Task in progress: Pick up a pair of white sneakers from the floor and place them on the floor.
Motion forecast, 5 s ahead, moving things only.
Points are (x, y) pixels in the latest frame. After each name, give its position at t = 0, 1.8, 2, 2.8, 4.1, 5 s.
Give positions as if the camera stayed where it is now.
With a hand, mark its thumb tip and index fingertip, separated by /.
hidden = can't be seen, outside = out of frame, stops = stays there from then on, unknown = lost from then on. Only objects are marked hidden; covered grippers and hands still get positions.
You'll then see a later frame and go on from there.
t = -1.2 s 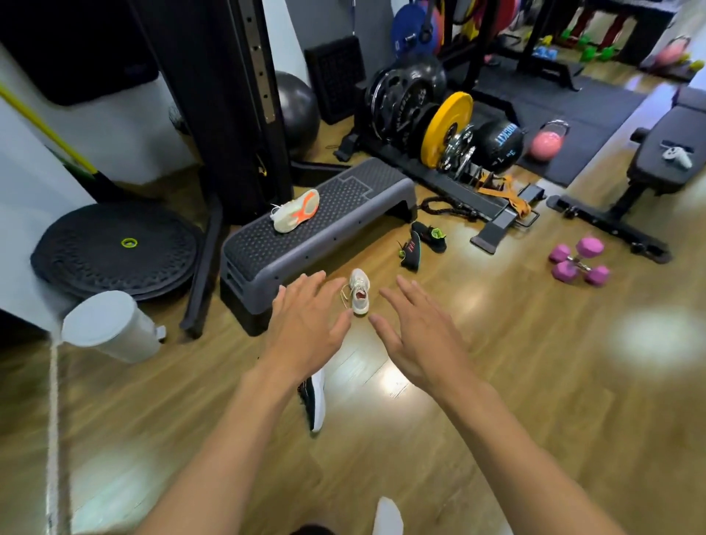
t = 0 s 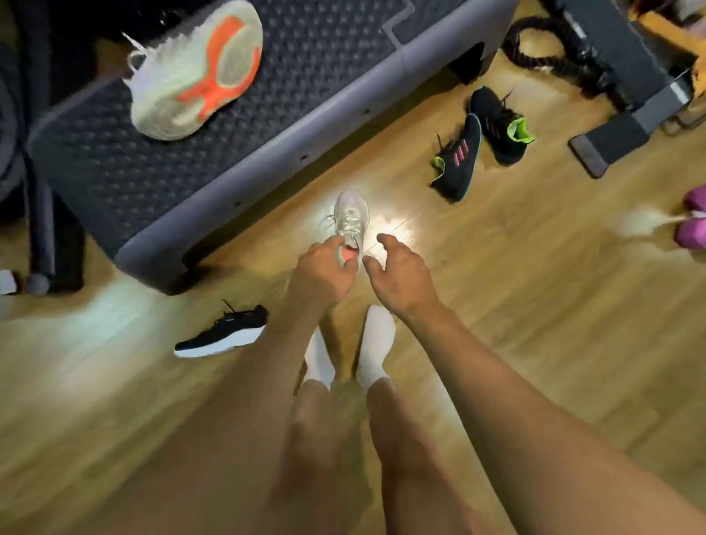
white sneaker with orange sole: (351, 226) (351, 226) (351, 226) (351, 226) (351, 226) (417, 253)
white sneaker with orange sole: (195, 72) (195, 72) (195, 72) (204, 71) (381, 248) (380, 247)
right hand: (369, 254)/(377, 238) (257, 143)/(271, 146) (188, 98)/(214, 101) (165, 87)/(168, 78) (390, 268)/(392, 264) (412, 272)/(417, 271)

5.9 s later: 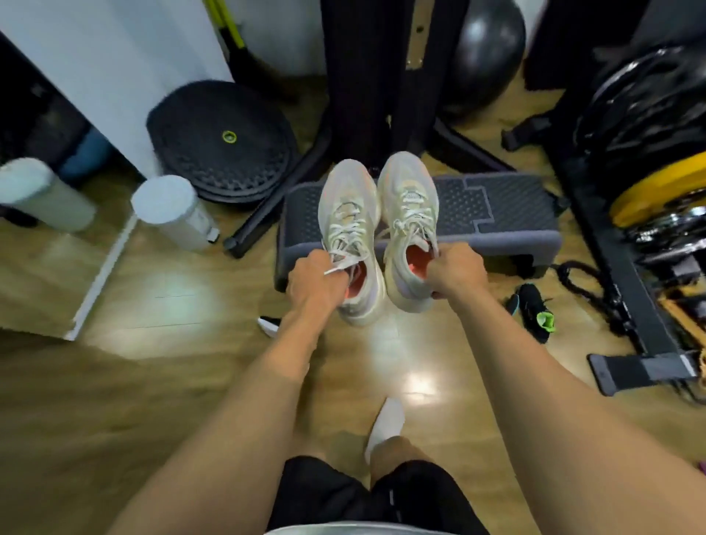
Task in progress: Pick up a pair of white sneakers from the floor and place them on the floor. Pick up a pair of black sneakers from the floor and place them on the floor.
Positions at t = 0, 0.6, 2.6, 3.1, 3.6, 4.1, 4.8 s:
white sneaker with orange sole: (409, 229) outside outside outside outside outside hidden
white sneaker with orange sole: (351, 237) outside outside outside outside outside hidden
left hand: (335, 263)/(330, 265) outside outside outside outside outside unknown
right hand: (422, 264)/(427, 262) outside outside outside outside outside outside

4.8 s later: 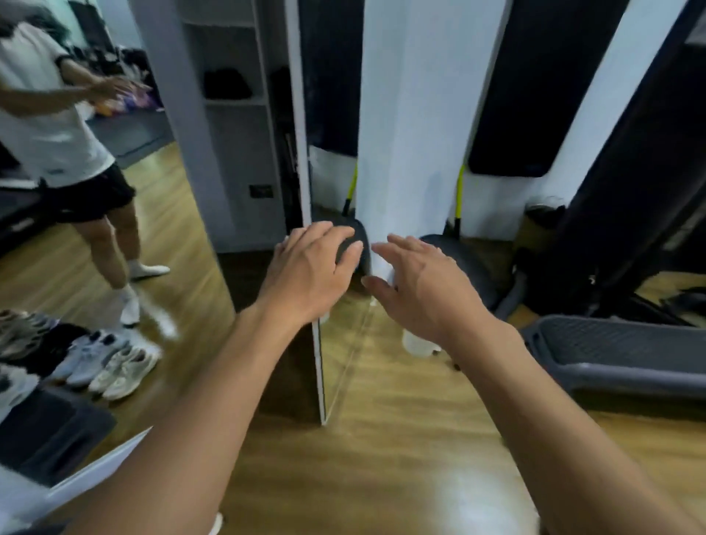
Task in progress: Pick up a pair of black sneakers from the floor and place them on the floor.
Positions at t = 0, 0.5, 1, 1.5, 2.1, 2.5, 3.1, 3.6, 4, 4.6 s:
left hand: (358, 241)/(354, 225) outside/(705, 264) outside outside outside outside outside outside outside outside
right hand: (365, 273)/(369, 242) outside outside outside outside outside outside outside outside outside

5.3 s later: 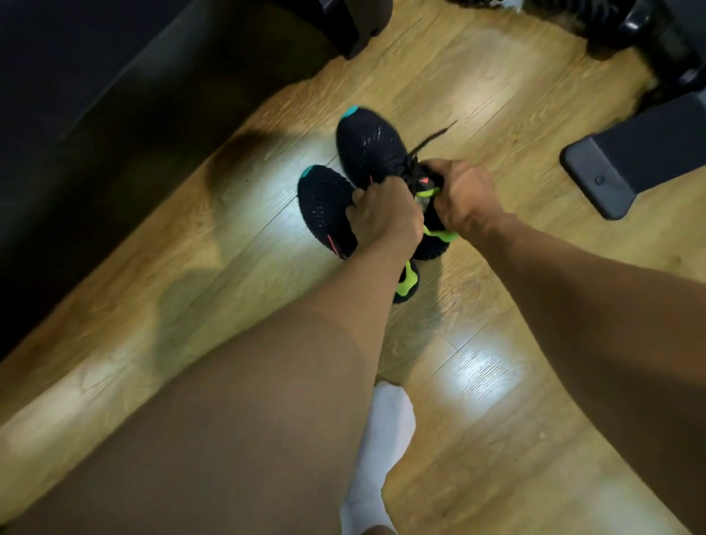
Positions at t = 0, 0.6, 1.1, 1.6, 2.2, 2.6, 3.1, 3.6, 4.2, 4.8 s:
black sneaker with green collar: (351, 229) (302, 289) outside hidden hidden hidden hidden hidden outside outside
black sneaker with green collar: (397, 176) (388, 206) (348, 429) hidden hidden hidden hidden hidden outside outside
right hand: (424, 196)/(418, 172) (438, 213)/(436, 209) (519, 385)/(513, 316) unknown

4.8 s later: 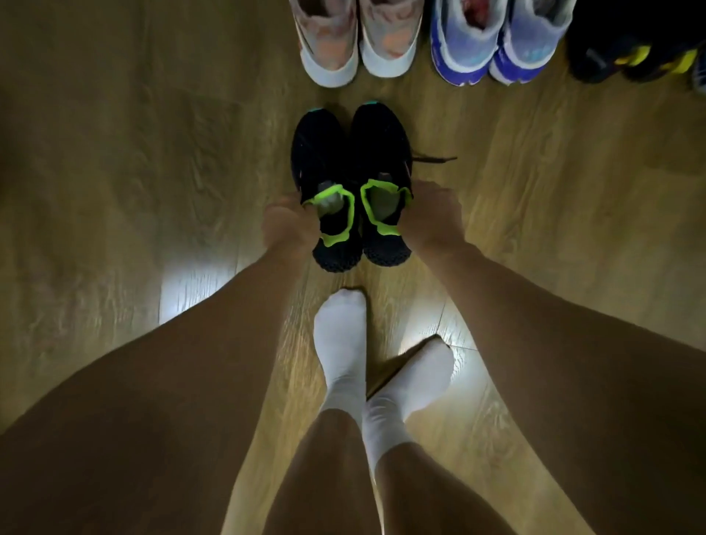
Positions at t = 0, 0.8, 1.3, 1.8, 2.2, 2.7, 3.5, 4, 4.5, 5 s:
left hand: (304, 200)/(307, 200) outside/(652, 278) outside outside outside outside outside outside outside outside
right hand: (416, 206)/(409, 199) outside outside outside outside outside outside outside outside outside

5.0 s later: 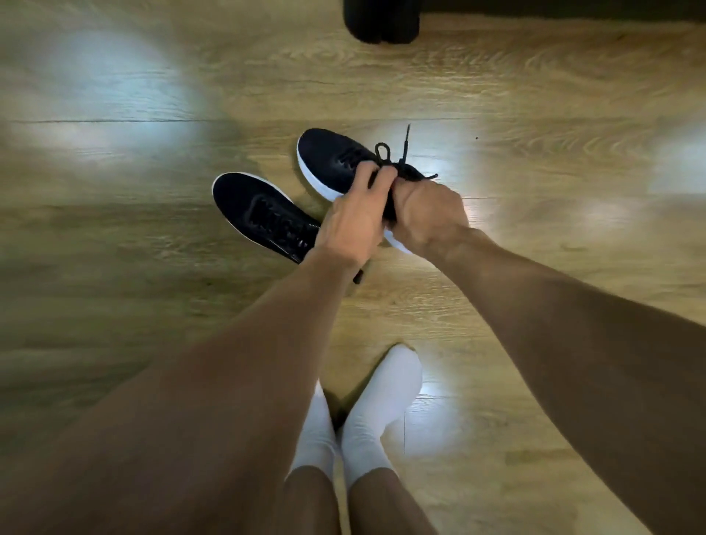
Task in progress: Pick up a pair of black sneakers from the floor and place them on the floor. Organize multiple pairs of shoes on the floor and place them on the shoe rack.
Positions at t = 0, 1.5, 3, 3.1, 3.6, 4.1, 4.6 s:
black sneaker with white sole: (282, 225) (35, 440) outside outside outside outside outside
black sneaker with white sole: (370, 185) (133, 315) outside outside outside outside outside
left hand: (372, 216)/(391, 176) (82, 472)/(92, 469) outside outside outside outside outside
right hand: (384, 213)/(395, 188) (76, 474)/(64, 467) outside outside outside outside outside

